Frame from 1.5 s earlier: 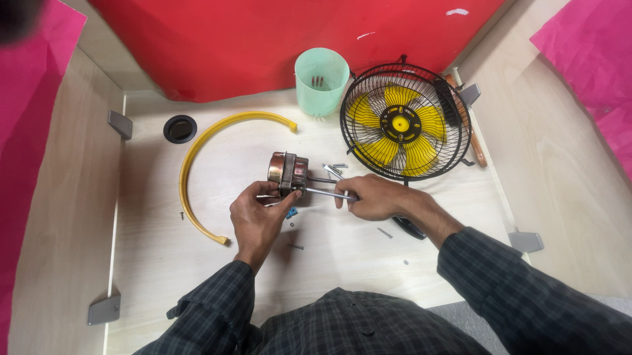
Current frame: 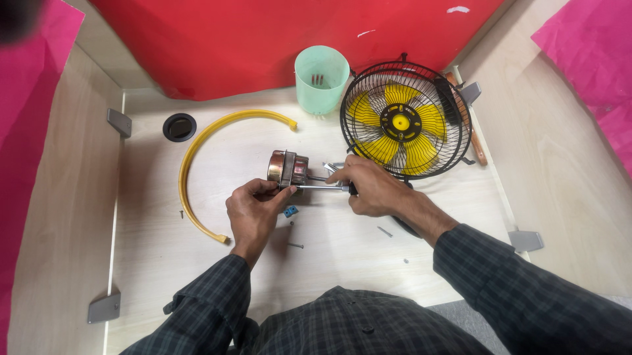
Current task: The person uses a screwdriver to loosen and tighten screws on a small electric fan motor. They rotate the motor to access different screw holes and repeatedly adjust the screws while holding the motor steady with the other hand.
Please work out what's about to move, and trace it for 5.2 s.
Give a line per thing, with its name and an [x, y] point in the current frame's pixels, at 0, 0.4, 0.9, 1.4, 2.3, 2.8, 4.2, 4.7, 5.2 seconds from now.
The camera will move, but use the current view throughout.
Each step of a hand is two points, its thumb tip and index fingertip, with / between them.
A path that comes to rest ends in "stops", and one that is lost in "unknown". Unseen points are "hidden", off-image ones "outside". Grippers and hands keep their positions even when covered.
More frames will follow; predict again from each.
black-handled screwdriver: [353, 188] [352, 188] [352, 190] [352, 190] [355, 189] [324, 175] stops
left hand: [290, 192]/[280, 190] [290, 194]/[278, 190] [289, 193]/[278, 189] [288, 191]/[276, 186] [274, 185]/[273, 187] [281, 192]/[281, 191] [282, 188]/[279, 193] [283, 191]/[280, 192] [285, 192]/[281, 191]
right hand: [361, 197]/[333, 183] [344, 196]/[337, 187] [342, 202]/[341, 194] [341, 202]/[340, 194] [321, 201]/[329, 201] [294, 184]/[302, 186] stops

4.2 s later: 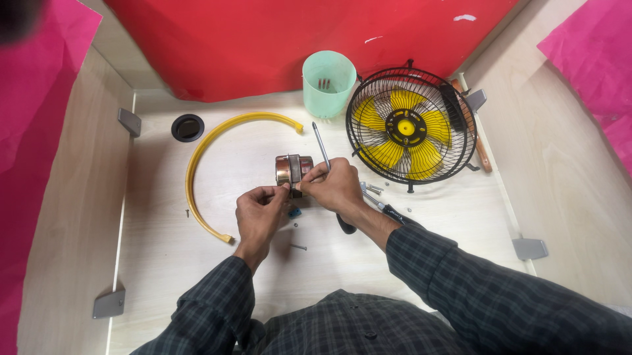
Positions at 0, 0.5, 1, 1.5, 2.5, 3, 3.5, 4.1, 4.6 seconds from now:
black-handled screwdriver: [331, 177] [331, 177] [331, 176] [332, 177] [332, 177] [332, 177] [332, 177] [334, 177] [348, 179]

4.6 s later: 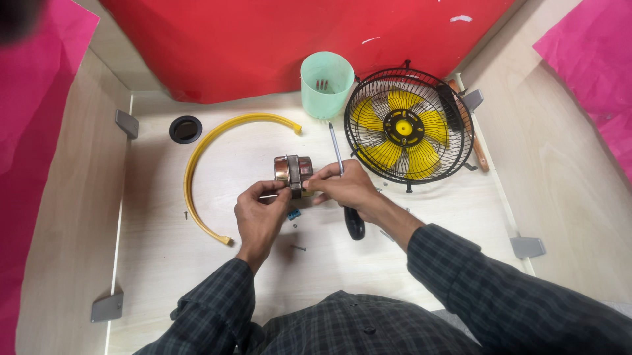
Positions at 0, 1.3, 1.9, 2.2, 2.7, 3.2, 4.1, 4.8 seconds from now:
black-handled screwdriver: [344, 180] [345, 194] [342, 191] [348, 199] stops
right hand: [306, 186]/[312, 185] [346, 207]/[329, 197] [338, 201]/[328, 183] [346, 209]/[330, 201] [354, 211]/[335, 210] [353, 212]/[334, 211] [344, 209]/[339, 198] [344, 206]/[338, 197]

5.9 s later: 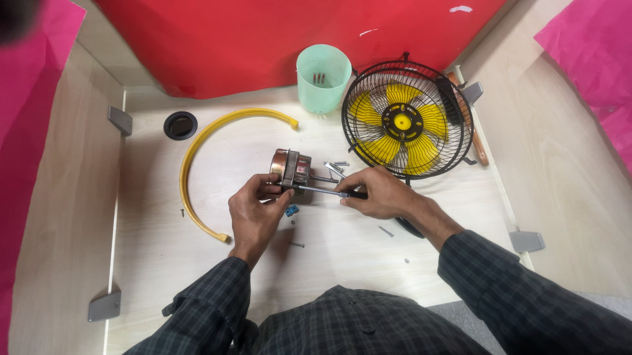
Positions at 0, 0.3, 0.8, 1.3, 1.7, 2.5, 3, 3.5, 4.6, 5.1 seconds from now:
black-handled screwdriver: [352, 194] [353, 195] [354, 194] [352, 191] [351, 189] [353, 192] [358, 184] [326, 173] [323, 172] [319, 178]
left hand: [289, 195]/[278, 180] [290, 196]/[280, 183] [286, 194]/[280, 181] [278, 185]/[277, 184] [278, 182]/[275, 183] [280, 180]/[278, 181] [283, 181]/[280, 182] [285, 176]/[283, 184] [288, 186]/[284, 184] [286, 191]/[282, 189]
right hand: [345, 205]/[339, 194] [349, 207]/[347, 191] [350, 210]/[350, 191] [353, 203]/[347, 191] [346, 201]/[344, 188] [350, 202]/[342, 185] [358, 195]/[354, 190] [300, 179]/[307, 183] [302, 180]/[307, 183] [299, 185]/[306, 190]

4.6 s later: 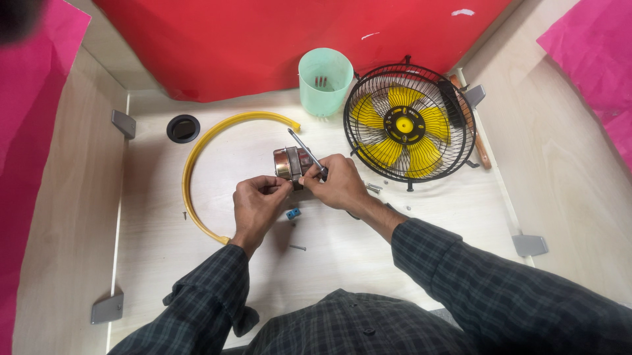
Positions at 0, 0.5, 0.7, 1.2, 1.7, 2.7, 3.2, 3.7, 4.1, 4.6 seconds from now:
copper and silver fan motor: [293, 165] [292, 169] [292, 170] [297, 180] stops
black-handled screwdriver: [324, 174] [320, 179] [324, 182] [333, 189] [363, 199] stops
left hand: [289, 187]/[286, 186] [287, 193]/[283, 190] [288, 194]/[285, 194] [279, 192]/[282, 203] [301, 211]/[285, 204] [301, 205]/[285, 200] [298, 206]/[286, 197] [301, 204]/[279, 180] [300, 206]/[278, 172] [304, 207]/[281, 173]
right hand: [303, 181]/[308, 185] [300, 186]/[307, 192] [300, 187]/[305, 189] [310, 198]/[313, 200] [349, 212]/[367, 216] [348, 219]/[354, 219] [364, 209]/[356, 193] [363, 216]/[358, 198] [360, 208]/[354, 191] [362, 215]/[365, 197]

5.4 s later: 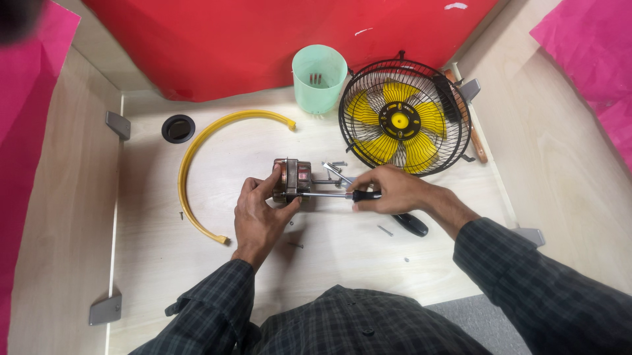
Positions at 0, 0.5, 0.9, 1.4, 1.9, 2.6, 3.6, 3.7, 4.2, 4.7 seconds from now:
black-handled screwdriver: [357, 195] [357, 196] [357, 192] [356, 192] [357, 191] [357, 198] [326, 181] [324, 182] [317, 182] [317, 181]
left hand: [298, 205]/[276, 172] [299, 206]/[276, 172] [298, 204]/[276, 172] [299, 204]/[275, 171] [300, 205]/[276, 171] [300, 203]/[275, 170] [299, 203]/[289, 201] [293, 200]/[286, 201] [288, 197]/[285, 201] [287, 198]/[284, 201]
right hand: [356, 212]/[351, 194] [358, 214]/[357, 200] [359, 206]/[358, 194] [358, 206]/[360, 196] [360, 205]/[361, 194] [358, 220]/[356, 195] [306, 193]/[316, 200] stops

